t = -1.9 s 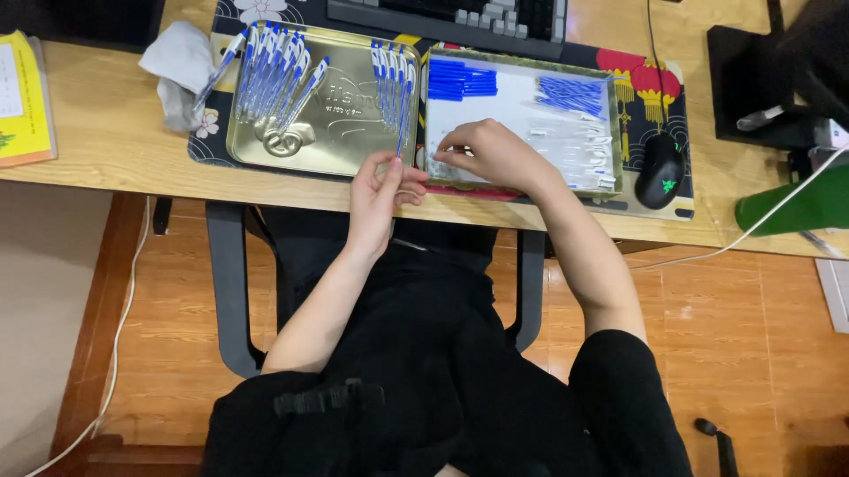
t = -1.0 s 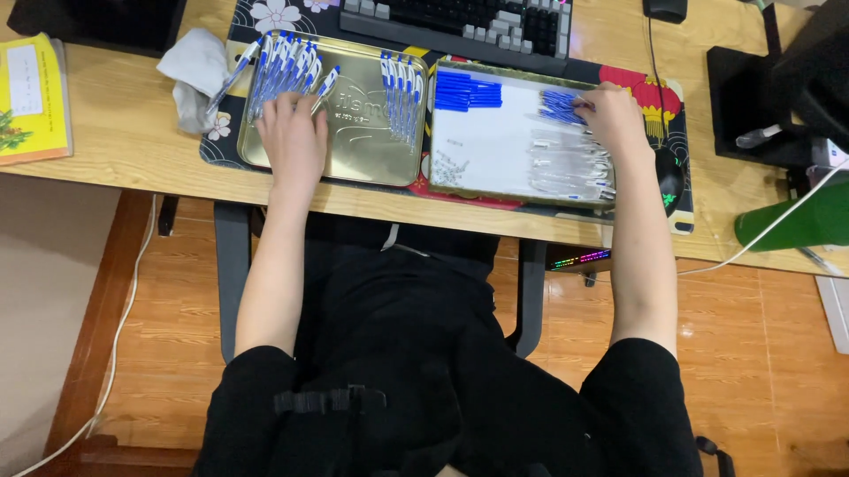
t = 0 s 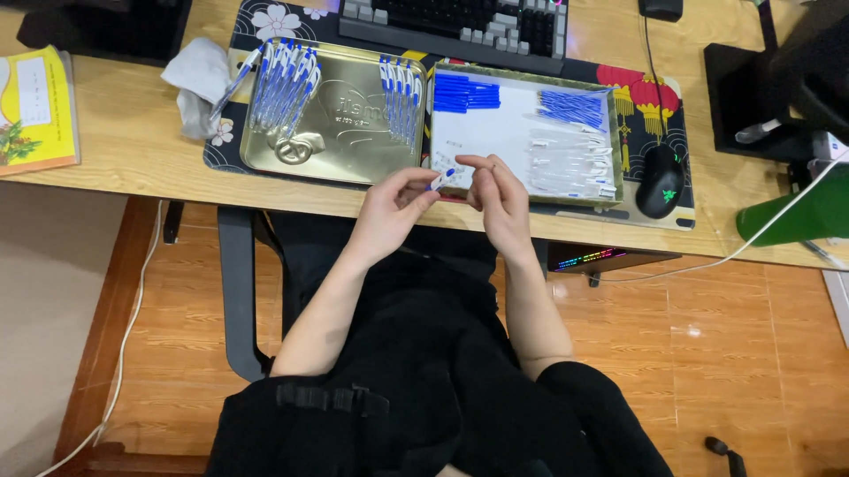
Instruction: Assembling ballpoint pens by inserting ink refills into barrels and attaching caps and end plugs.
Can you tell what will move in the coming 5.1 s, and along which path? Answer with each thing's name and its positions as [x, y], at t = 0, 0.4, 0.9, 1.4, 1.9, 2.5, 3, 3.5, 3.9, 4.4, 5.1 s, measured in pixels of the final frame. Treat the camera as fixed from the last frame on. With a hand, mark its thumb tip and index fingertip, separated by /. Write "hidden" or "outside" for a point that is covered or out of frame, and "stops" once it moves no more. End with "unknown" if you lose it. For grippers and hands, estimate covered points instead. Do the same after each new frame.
clear ballpoint pen with white clip: [436, 182] [411, 170] [420, 183] [422, 183] [418, 183] [428, 199] [410, 199] [393, 189] [390, 189] [460, 176] [497, 74]
blue pen plunger: hidden hidden hidden hidden hidden [450, 191] [490, 170] [483, 88] [461, 79] hidden hidden
thin metal pick tool: hidden hidden hidden [464, 217] [474, 202] [485, 185] hidden hidden hidden hidden [544, 101]
left hand: [438, 193]/[439, 173] [407, 172]/[418, 155] [416, 179]/[410, 157] [418, 183]/[413, 163] [416, 183]/[410, 165] [445, 197]/[447, 181] [436, 193]/[437, 188] [413, 176]/[421, 173] [414, 179]/[420, 170] [407, 177]/[414, 165] [439, 191]/[444, 187]
right hand: [481, 170]/[457, 159] [451, 190]/[436, 190] [443, 188]/[429, 179] [437, 197]/[425, 192] [435, 197]/[423, 191] [460, 181]/[445, 178] [511, 160]/[511, 165] [488, 92]/[483, 87] [464, 73]/[477, 91] [438, 178]/[432, 157] [487, 78]/[476, 83]

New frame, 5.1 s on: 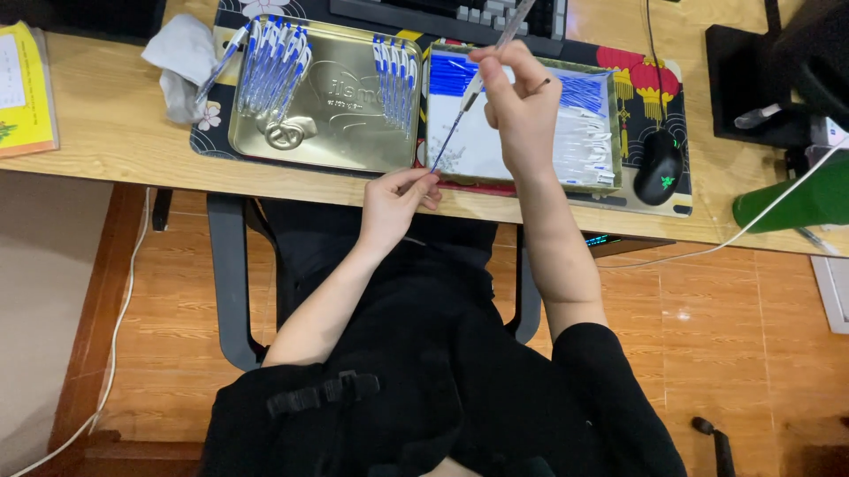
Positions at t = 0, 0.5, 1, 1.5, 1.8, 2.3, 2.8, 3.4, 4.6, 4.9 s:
clear ballpoint pen with white clip: [495, 54] [463, 78] [454, 116] [470, 103] [565, 70] [563, 127] hidden hidden hidden hidden
blue ink refill: [446, 143] [433, 142] [394, 130] [447, 146] [561, 82] hidden hidden hidden hidden hidden
clear ballpoint pen with white clip: hidden hidden hidden hidden hidden hidden [294, 70] [435, 177] [421, 174] [414, 163]
left hand: [434, 177]/[440, 173] [426, 173]/[429, 167] [396, 152]/[401, 149] [428, 174]/[429, 156] [369, 137]/[383, 133] [298, 86]/[287, 67] [287, 98]/[293, 96] [430, 186]/[444, 164] [432, 184]/[427, 155] [423, 172]/[418, 146]
right hand: [485, 58]/[473, 64] [436, 120]/[438, 121] [462, 146]/[467, 144] [457, 139]/[450, 130] [578, 77]/[594, 87] [581, 163]/[583, 149] [562, 129]/[557, 132] [445, 168]/[440, 167] [435, 187]/[425, 186] [439, 176]/[435, 177]

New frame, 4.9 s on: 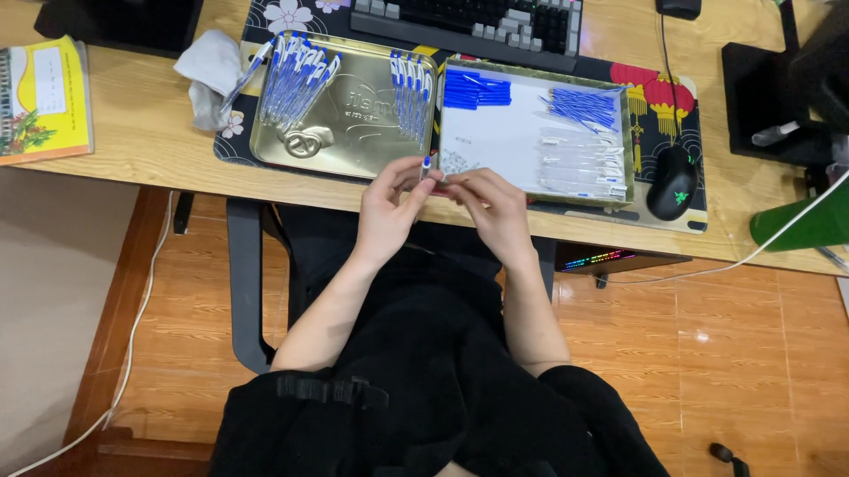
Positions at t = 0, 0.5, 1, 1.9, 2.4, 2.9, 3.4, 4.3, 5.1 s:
clear ballpoint pen with white clip: [424, 172] [432, 185] [427, 182] [434, 201] [400, 158] [406, 164] [411, 183] [473, 100] [548, 59]
blue pen plunger: hidden hidden hidden hidden [504, 125] [470, 71] [491, 76] hidden hidden
blue ink refill: hidden hidden hidden hidden hidden hidden hidden [444, 171] [440, 153]
left hand: [433, 182]/[429, 156] [427, 181]/[417, 159] [422, 178]/[415, 157] [455, 200]/[453, 180] [401, 166]/[405, 138] [410, 167]/[415, 152] [406, 166]/[405, 151] [442, 184]/[445, 170] [434, 180]/[438, 167]
right hand: [449, 186]/[445, 187] [460, 185]/[456, 179] [442, 187]/[437, 184] [458, 183]/[455, 177] [513, 133]/[513, 114] [483, 71]/[479, 72] [501, 68]/[500, 70] [461, 116]/[460, 110] [517, 81]/[516, 93]

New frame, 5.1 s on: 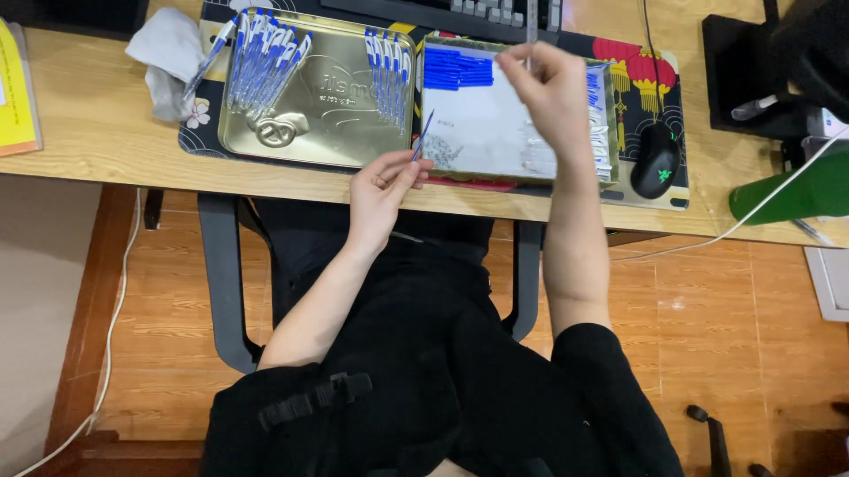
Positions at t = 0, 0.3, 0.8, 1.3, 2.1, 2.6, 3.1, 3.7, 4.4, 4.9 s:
clear ballpoint pen with white clip: [532, 33] [513, 63] [443, 104] [412, 139] [570, 118] hidden hidden hidden hidden hidden
blue ink refill: [422, 136] [407, 131] [402, 141] [400, 154] [570, 92] hidden hidden hidden hidden hidden
clear ballpoint pen with white clip: [283, 74] [283, 74] [283, 74] [283, 74] [283, 74] [291, 62] [327, 75] [428, 167] [382, 154] [393, 161]
left hand: [417, 166]/[420, 152] [406, 157]/[413, 145] [406, 153]/[412, 149] [423, 171]/[426, 167] [398, 147]/[409, 143] [296, 82]/[292, 66] [311, 110]/[319, 90] [422, 181]/[427, 163] [384, 157]/[374, 135] [396, 161]/[382, 146]
right hand: [499, 58]/[499, 71] [509, 91]/[520, 110] [443, 127]/[459, 139] [407, 167]/[405, 160] [582, 119]/[581, 110] [580, 101]/[578, 97] [498, 133]/[483, 129] [457, 158]/[438, 142] [417, 178]/[406, 168] [421, 176]/[412, 167]

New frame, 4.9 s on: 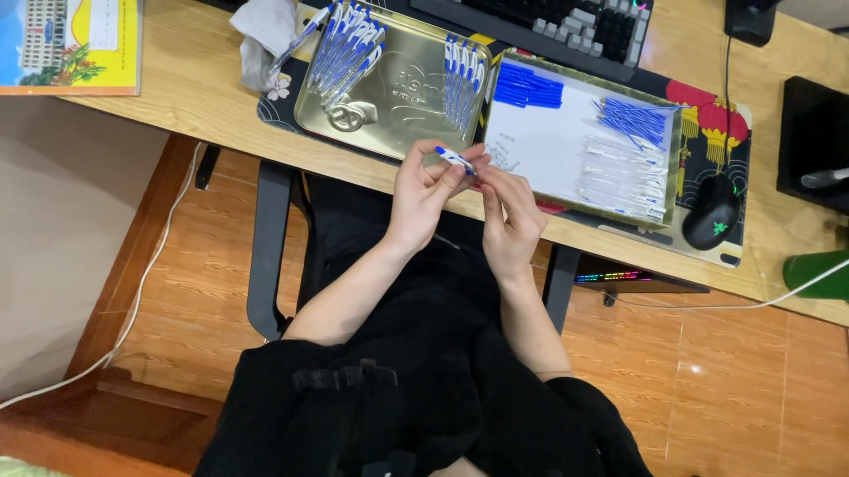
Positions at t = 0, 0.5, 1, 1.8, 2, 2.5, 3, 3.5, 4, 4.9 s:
clear ballpoint pen with white clip: [460, 162] [461, 163] [462, 174] [457, 167] [460, 163] [467, 165] [480, 178] [505, 185] [535, 149] [646, 184]
blue pen plunger: hidden hidden [482, 171] [551, 137] [542, 87] [521, 89] hidden hidden hidden hidden
blue ink refill: hidden hidden hidden hidden hidden hidden hidden hidden [490, 179] [495, 157]
left hand: [462, 163]/[450, 147] [463, 166]/[449, 154] [475, 179]/[465, 170] [469, 169]/[472, 161] [468, 167]/[473, 155] [476, 171]/[478, 159] [474, 183]/[492, 149] [468, 169]/[463, 162] [487, 182]/[498, 190] [480, 177]/[495, 180]
right hand: [485, 181]/[479, 171] [484, 183]/[477, 173] [517, 180]/[493, 177] [578, 130]/[572, 125] [554, 93]/[561, 70] [524, 90]/[520, 91] [491, 180]/[480, 176] [488, 187]/[489, 183] [513, 165]/[514, 156] [657, 191]/[653, 186]

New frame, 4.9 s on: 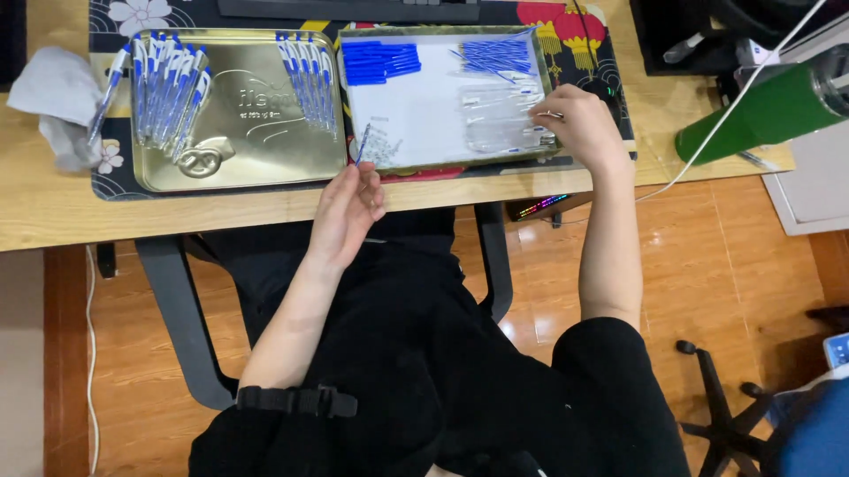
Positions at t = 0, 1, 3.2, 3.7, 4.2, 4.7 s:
blue ink refill: [362, 146] [309, 139] hidden hidden hidden hidden
clear ballpoint pen with white clip: [187, 114] [187, 114] [187, 114] [187, 114] [184, 94] [181, 78]
left hand: [356, 171]/[373, 168] [304, 157]/[332, 155] outside [366, 454]/outside [237, 78]/[225, 54] [213, 95]/[210, 95]
right hand: [535, 118]/[531, 114] [394, 148]/[387, 146] [750, 331]/[706, 312] [732, 361]/[735, 345] [590, 431]/[603, 403] [577, 355]/[584, 357]

